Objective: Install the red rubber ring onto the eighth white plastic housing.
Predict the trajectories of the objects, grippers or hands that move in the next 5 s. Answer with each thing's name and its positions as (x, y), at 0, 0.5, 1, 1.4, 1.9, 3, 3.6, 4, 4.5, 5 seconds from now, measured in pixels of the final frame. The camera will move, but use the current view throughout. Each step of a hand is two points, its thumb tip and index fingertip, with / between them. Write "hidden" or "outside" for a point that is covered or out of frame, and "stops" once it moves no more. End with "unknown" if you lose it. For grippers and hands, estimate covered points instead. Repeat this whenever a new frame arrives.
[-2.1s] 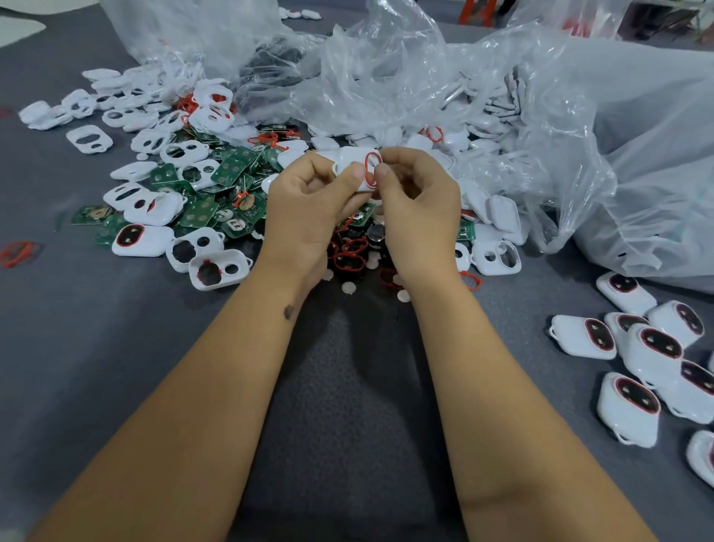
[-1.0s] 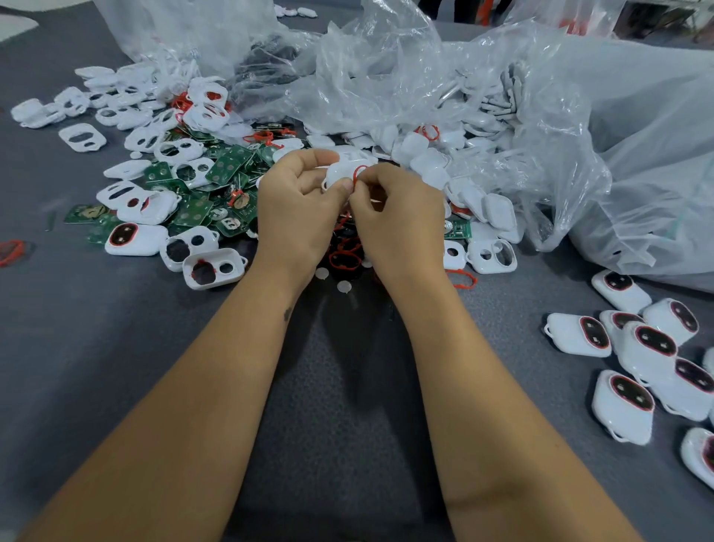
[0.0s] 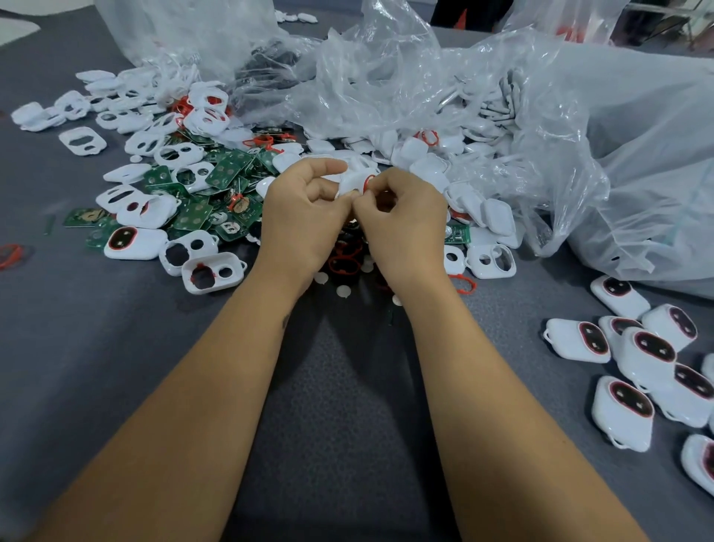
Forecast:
white plastic housing: (356, 182) (339, 182) (344, 172) (350, 178) (349, 176) (349, 186) (342, 188) (341, 189) (348, 180) (354, 178)
red rubber ring: (369, 183) (352, 181) (356, 170) (361, 177) (363, 171) (362, 183) (354, 182) (353, 181) (363, 173) (370, 169)
left hand: (355, 195)/(350, 166) (339, 190)/(344, 170) (343, 178)/(351, 154) (353, 189)/(363, 158) (349, 186)/(355, 173) (347, 181)/(335, 185) (348, 184)/(328, 200) (346, 181)/(327, 197) (347, 175)/(331, 195) (355, 171)/(336, 193)
right hand: (363, 196)/(364, 203) (350, 194)/(351, 202) (372, 168)/(359, 173) (377, 167)/(363, 176) (360, 178)/(352, 176) (366, 190)/(357, 196) (359, 193)/(353, 197) (354, 186)/(348, 206) (363, 181)/(354, 197) (372, 177)/(360, 192)

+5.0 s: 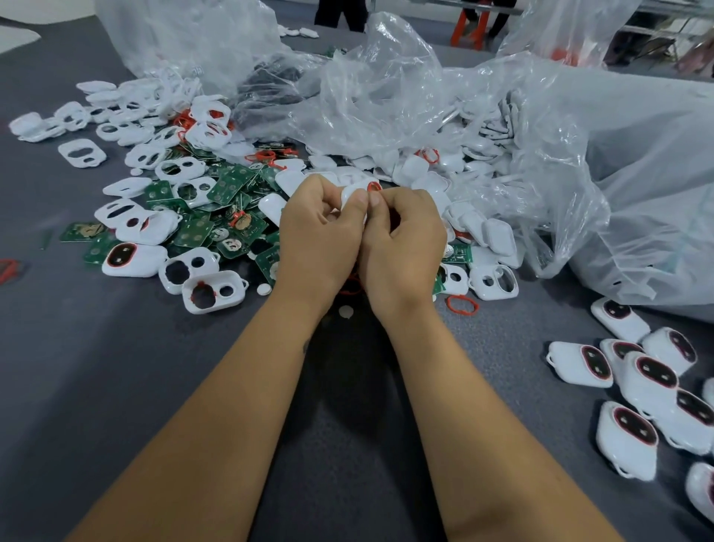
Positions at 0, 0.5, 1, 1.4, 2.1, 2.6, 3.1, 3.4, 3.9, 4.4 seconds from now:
white plastic housing: (357, 197) (324, 209) (331, 200) (341, 204) (347, 219) (345, 206) (203, 220) (202, 226) stops
red rubber ring: (374, 189) (340, 222) (343, 201) (353, 201) (360, 218) (358, 207) (215, 218) stops
white plastic housing: (180, 169) (180, 169) (180, 169) (180, 169) (180, 169) (180, 169) (180, 169) (180, 169) (177, 164) (304, 172)
left hand: (359, 191)/(340, 214) (332, 213)/(325, 215) (337, 191)/(324, 207) (345, 212)/(342, 219) (346, 230)/(337, 236) (348, 214)/(331, 223) (197, 184)/(199, 185) (152, 159)/(168, 127) (190, 177)/(179, 158) (292, 179)/(308, 138)
right hand: (376, 198)/(364, 212) (402, 189)/(385, 196) (359, 199)/(353, 209) (352, 216)/(340, 218) (360, 237)/(360, 241) (356, 225)/(356, 225) (374, 214)/(354, 200) (370, 215)/(350, 205) (417, 194)/(395, 184) (359, 247)/(354, 249)

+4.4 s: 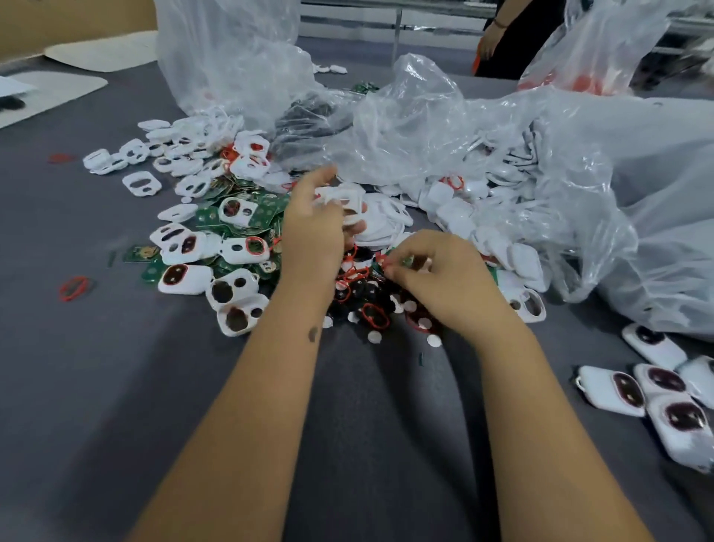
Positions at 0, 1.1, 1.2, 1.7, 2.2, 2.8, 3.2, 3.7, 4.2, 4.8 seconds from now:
white plastic housing: (339, 201) (364, 224) (365, 225) (365, 230) (338, 223) (360, 228) (371, 231) (370, 228) (390, 220) (383, 239)
red rubber ring: (380, 259) (401, 212) (400, 213) (402, 219) (415, 216) (418, 222) (406, 223) (404, 223) (406, 221) (390, 219)
left hand: (328, 207)/(344, 171) (387, 215)/(391, 207) (387, 215)/(391, 208) (391, 222)/(399, 219) (340, 236)/(361, 195) (358, 235)/(380, 226) (383, 242)/(406, 222) (373, 219)/(370, 218) (393, 231)/(403, 187) (390, 225)/(400, 221)
right hand: (389, 270)/(385, 272) (413, 219)/(418, 191) (412, 222)/(413, 197) (394, 231)/(401, 207) (404, 242)/(410, 204) (422, 207)/(412, 199) (404, 218)/(404, 201) (401, 223)/(396, 202) (407, 221)/(400, 201) (402, 231)/(419, 189)

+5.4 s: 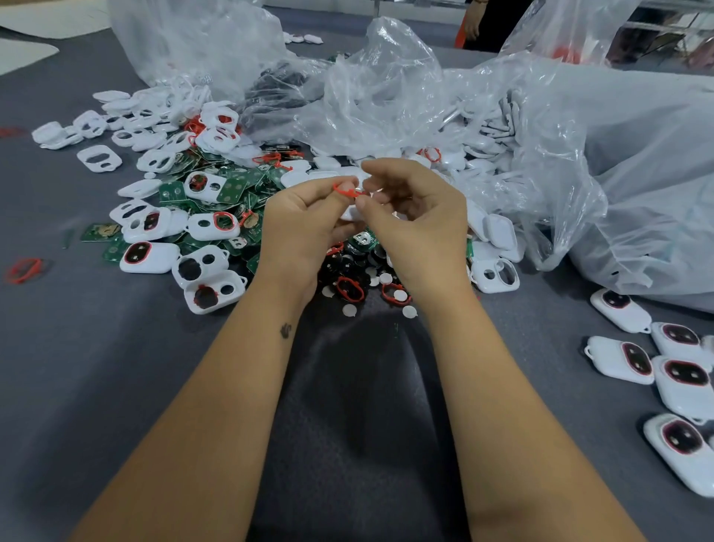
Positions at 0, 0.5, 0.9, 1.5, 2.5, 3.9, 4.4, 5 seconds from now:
white plastic housing: (351, 211) (349, 202) (347, 200) (374, 201) (356, 211) (349, 201) (347, 208) (344, 201)
red rubber ring: (350, 191) (358, 186) (355, 180) (365, 188) (362, 193) (365, 206) (360, 213) (357, 209)
left hand: (350, 185)/(360, 183) (354, 188)/(359, 177) (343, 182)/(346, 173) (358, 200)/(362, 198) (352, 196)/(373, 202) (348, 201)/(358, 179) (345, 206)/(359, 193) (352, 209)/(355, 193)
right hand: (360, 203)/(363, 168) (369, 195)/(379, 162) (384, 197)/(379, 169) (355, 202)/(365, 164) (358, 211)/(365, 177) (366, 215)/(361, 192) (362, 228)/(358, 199) (349, 224)/(352, 181)

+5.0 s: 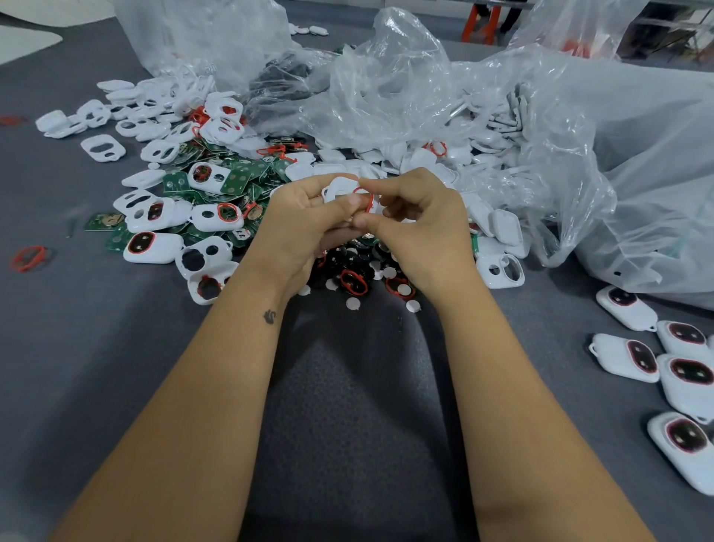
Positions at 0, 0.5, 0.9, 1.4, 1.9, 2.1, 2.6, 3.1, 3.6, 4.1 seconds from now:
white plastic housing: (349, 193) (340, 188) (349, 194) (348, 196) (353, 195) (360, 194) (362, 193) (363, 189) (345, 193) (347, 192)
red rubber ring: (363, 201) (354, 186) (363, 190) (363, 192) (366, 194) (373, 194) (375, 196) (377, 192) (359, 195) (362, 194)
left hand: (358, 201)/(361, 186) (355, 183)/(339, 172) (365, 193)/(345, 182) (363, 195)/(345, 184) (361, 199)/(350, 189) (371, 208)/(360, 182) (376, 214)/(369, 175) (357, 188)/(368, 194) (345, 201)/(347, 195) (346, 195)/(339, 187)
right hand: (354, 217)/(359, 172) (359, 197)/(363, 196) (373, 197)/(366, 200) (373, 198)/(364, 202) (369, 201)/(379, 188) (374, 196)/(373, 192) (377, 192)/(379, 203) (381, 189)/(392, 176) (352, 217)/(359, 180) (371, 204)/(363, 197)

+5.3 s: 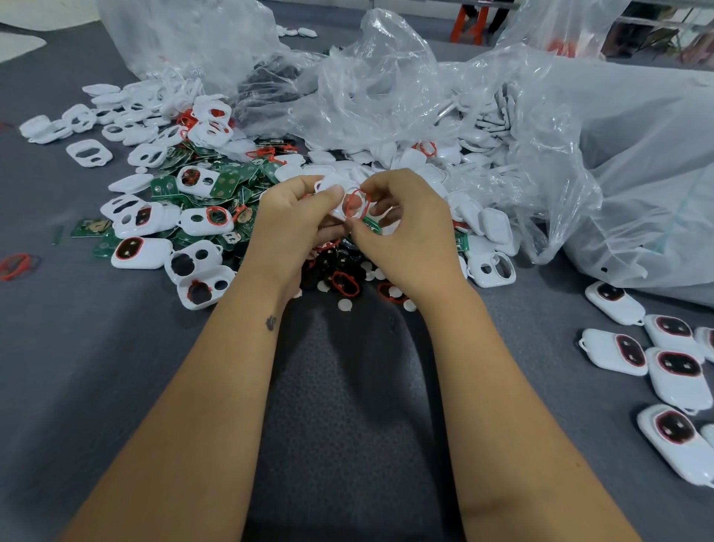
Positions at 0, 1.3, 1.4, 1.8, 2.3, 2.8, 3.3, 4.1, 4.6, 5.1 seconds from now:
white plastic housing: (340, 197) (350, 190) (350, 190) (342, 197) (325, 188) (344, 200) (341, 204) (351, 198) (353, 185) (357, 181)
red rubber ring: (354, 204) (364, 199) (365, 199) (358, 201) (340, 189) (359, 198) (357, 202) (363, 206) (362, 199) (362, 198)
left hand: (338, 190)/(346, 187) (351, 205)/(355, 194) (352, 204)/(356, 197) (351, 198)/(356, 200) (338, 183)/(339, 182) (359, 204)/(345, 215) (356, 209)/(343, 212) (358, 198)/(359, 194) (354, 199)/(355, 183) (357, 195)/(361, 177)
right hand: (352, 212)/(360, 195) (356, 216)/(362, 189) (354, 215)/(364, 186) (346, 222)/(355, 186) (373, 190)/(368, 192) (366, 196)/(369, 215) (363, 204)/(377, 230) (362, 209)/(368, 205) (375, 197)/(369, 195) (370, 194)/(366, 186)

